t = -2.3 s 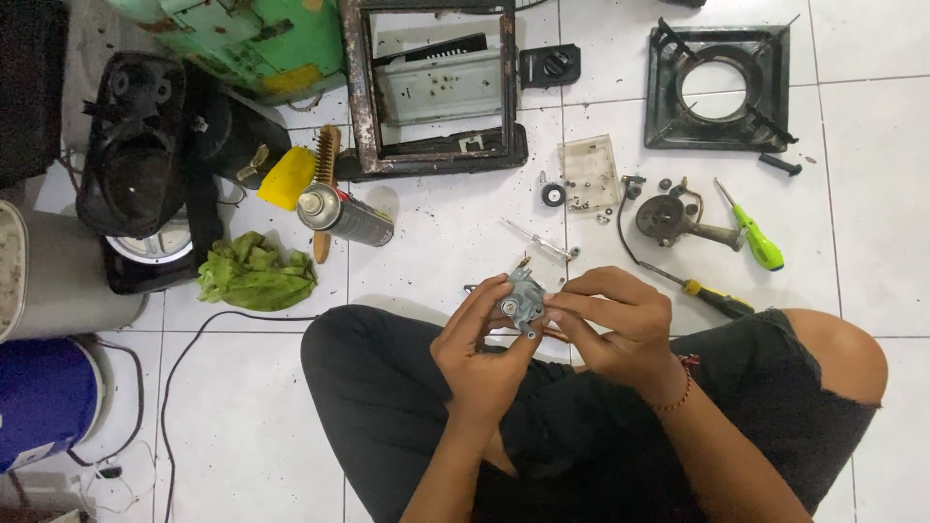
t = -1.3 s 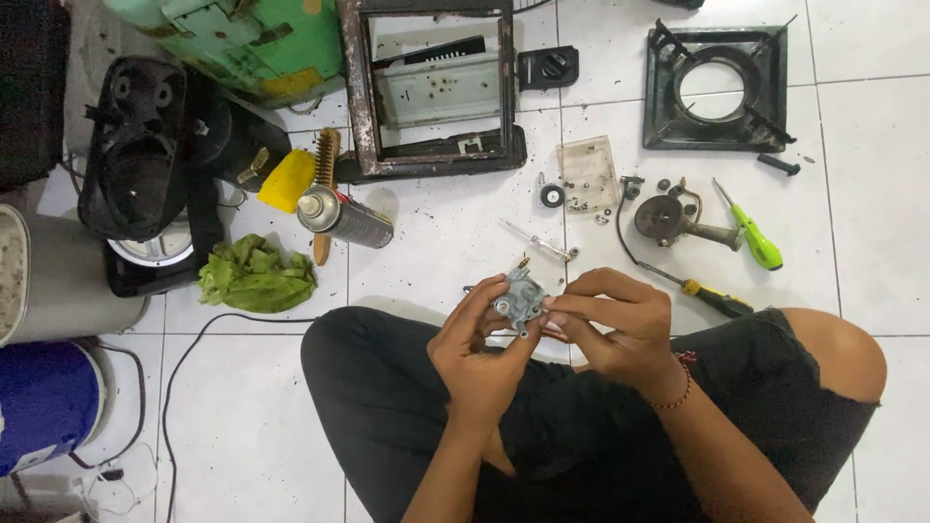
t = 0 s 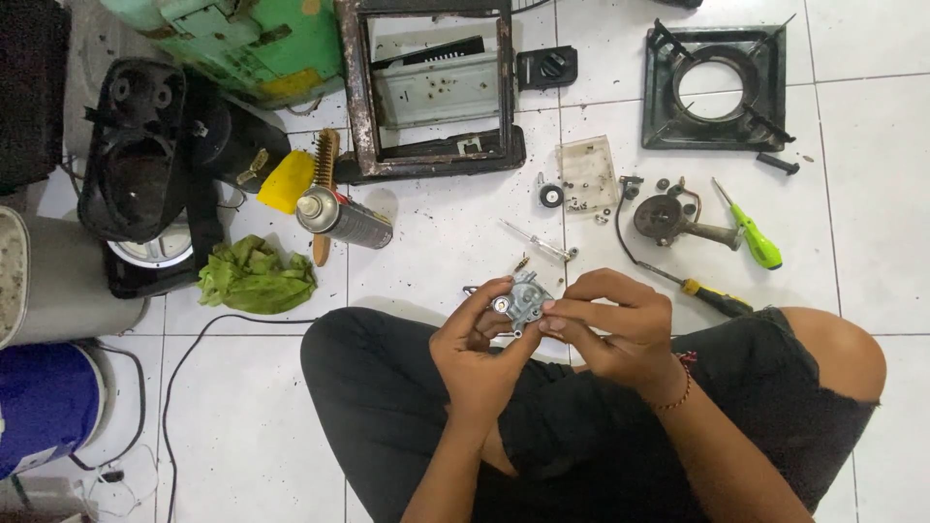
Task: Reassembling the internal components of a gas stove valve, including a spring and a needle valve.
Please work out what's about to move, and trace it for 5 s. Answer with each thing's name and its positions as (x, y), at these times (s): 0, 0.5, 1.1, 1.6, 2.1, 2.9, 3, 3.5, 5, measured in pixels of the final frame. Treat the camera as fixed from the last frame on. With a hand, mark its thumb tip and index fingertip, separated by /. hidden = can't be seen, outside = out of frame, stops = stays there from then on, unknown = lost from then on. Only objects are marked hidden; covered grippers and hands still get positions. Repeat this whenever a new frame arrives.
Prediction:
gray metal gas valve body: (523, 302) (525, 303) (524, 304) (522, 302) (521, 302) (519, 301) (515, 299) (511, 304) (501, 297)
left hand: (544, 320)/(507, 283) (545, 321)/(509, 284) (545, 321)/(509, 284) (543, 319)/(503, 283) (538, 312)/(505, 282) (531, 307)/(505, 280) (531, 307)/(504, 279) (534, 319)/(502, 271) (529, 311)/(487, 263)

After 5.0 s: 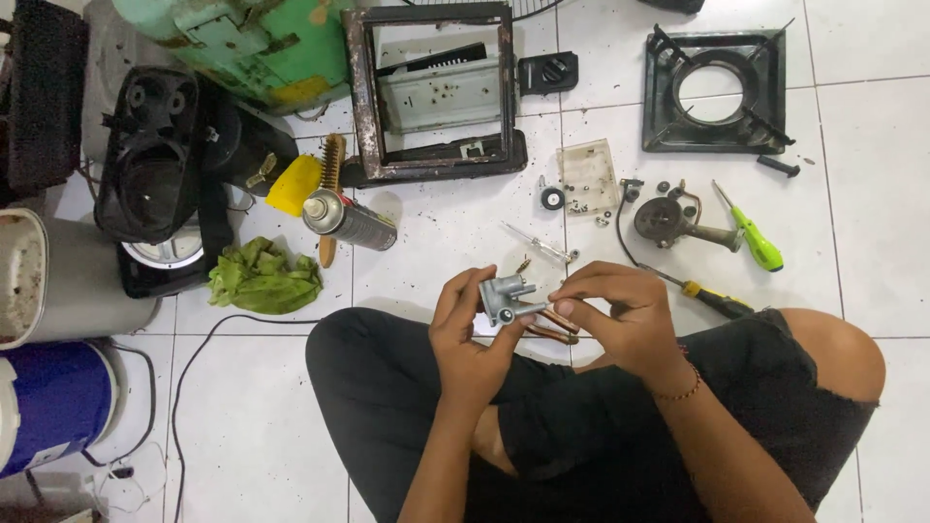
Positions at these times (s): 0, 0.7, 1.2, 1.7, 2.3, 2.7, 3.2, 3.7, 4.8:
gray metal gas valve body: (506, 299) (513, 302) (525, 309) (515, 300) (510, 316) (518, 313) stops
left hand: (534, 313)/(492, 266) (521, 316)/(521, 271) (514, 322)/(543, 279) (530, 319)/(511, 263) (535, 325)/(490, 281) (543, 326)/(503, 280) (544, 325)/(510, 277) stops
right hand: (560, 301)/(554, 302) (568, 304)/(564, 307) (550, 326)/(552, 332) (559, 319)/(554, 323) (570, 305)/(560, 309) (572, 318)/(559, 319) (555, 324)/(545, 327) (550, 316)/(541, 324) (549, 319)/(545, 325)

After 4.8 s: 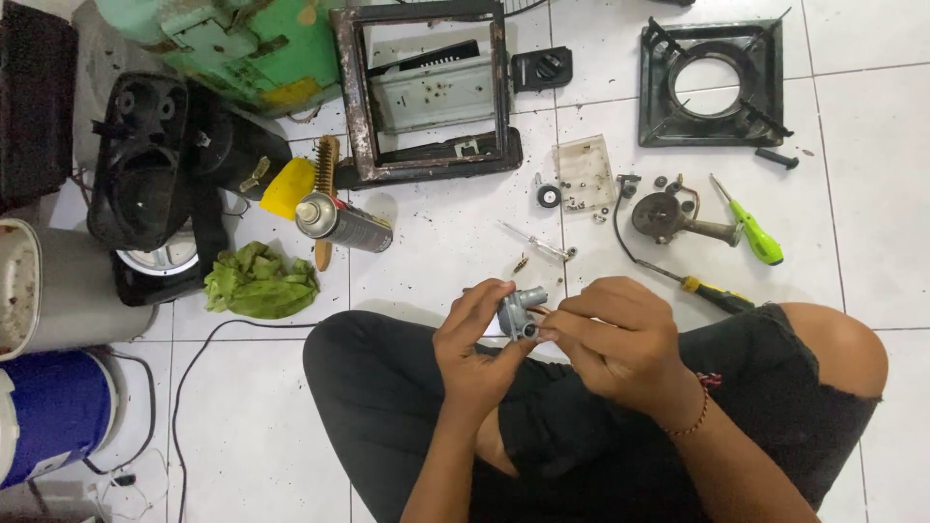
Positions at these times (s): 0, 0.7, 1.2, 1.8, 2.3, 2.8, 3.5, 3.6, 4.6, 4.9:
right hand: (548, 319)/(543, 325) (548, 321)/(543, 327) (547, 315)/(541, 318) (555, 313)/(551, 321) (557, 316)/(551, 322) (558, 325)/(554, 329) (551, 328)/(545, 331) (553, 330)/(548, 331) (564, 321)/(560, 323) (588, 299)/(585, 298)

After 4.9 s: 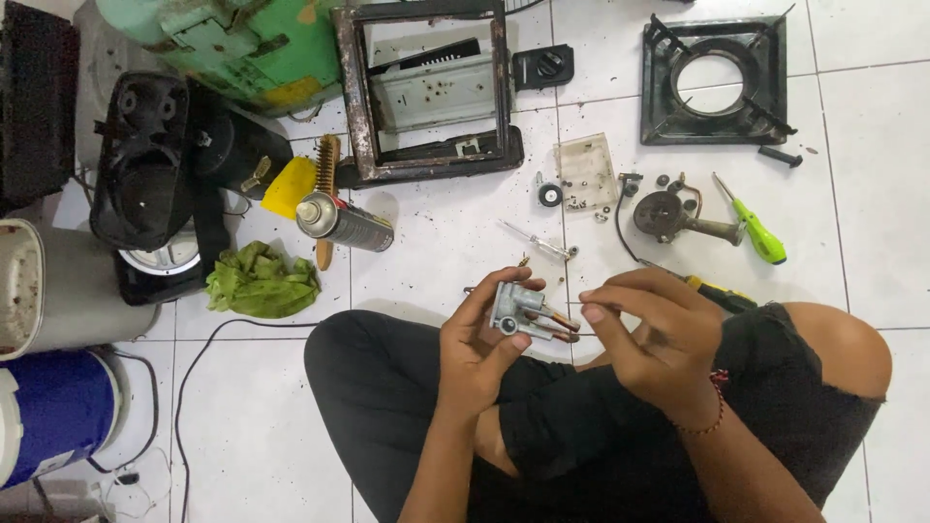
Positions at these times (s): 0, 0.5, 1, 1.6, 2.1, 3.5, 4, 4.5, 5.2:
gray metal gas valve body: (516, 309) (515, 315) (514, 328) (515, 340) (510, 343) (509, 365) (500, 361) (503, 375) (515, 372)
thin metal needle: (573, 302) (550, 313) (554, 323) hidden hidden (542, 349) (542, 376) (542, 409) hidden
left hand: (538, 337)/(515, 271) (512, 335)/(516, 270) (519, 339)/(521, 301) (516, 352)/(517, 315) (530, 359)/(526, 322) (533, 376)/(508, 344) (520, 384)/(491, 333) (505, 406)/(486, 330) (520, 405)/(503, 335)
right hand: (588, 298)/(585, 298) (557, 309)/(555, 310) (567, 317)/(568, 319) (546, 331)/(543, 335) (542, 351)/(546, 343) (553, 358)/(550, 343) (557, 382)/(564, 372) (554, 408)/(563, 409) (554, 409)/(557, 406)

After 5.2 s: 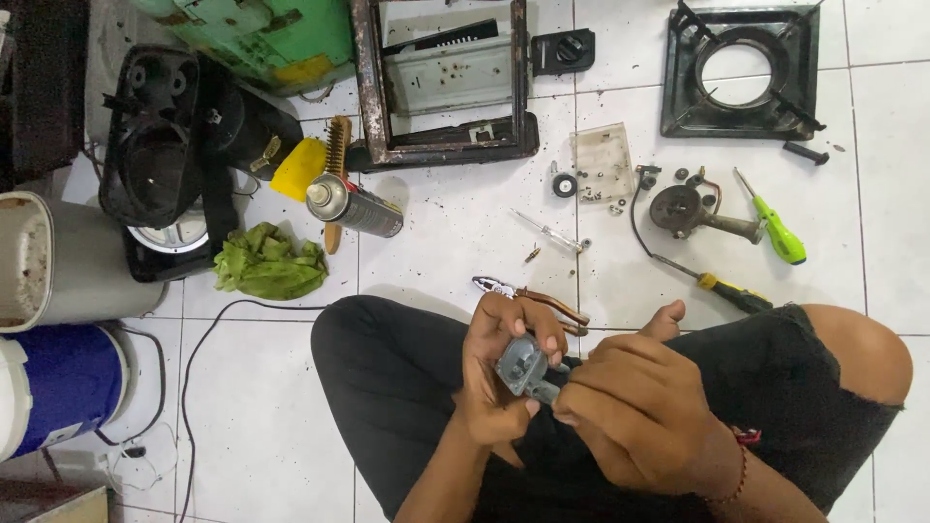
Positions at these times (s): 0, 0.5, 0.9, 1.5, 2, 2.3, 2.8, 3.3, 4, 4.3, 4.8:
gray metal gas valve body: (526, 369) (526, 359) (527, 343) (526, 335) (537, 331) (529, 334) (530, 361) (525, 355) (532, 351) (530, 351) (535, 340)
left hand: (530, 403)/(515, 331) (538, 390)/(519, 323) (540, 375)/(523, 311) (538, 365)/(523, 304) (536, 350)/(539, 286) (506, 311)/(534, 301) (512, 341)/(539, 339) (520, 352)/(536, 336) (532, 341)/(540, 334) (532, 339)/(543, 332) (528, 326)/(535, 319)
right hand: (565, 409)/(568, 406) (560, 389)/(554, 383) (565, 367)/(559, 364) (560, 363)/(554, 356) (584, 337)/(584, 328) (579, 333)/(581, 326) (556, 362)/(565, 360) (554, 366)/(554, 357) (555, 337)/(553, 348) (557, 330)/(554, 346) (562, 315)/(562, 320)

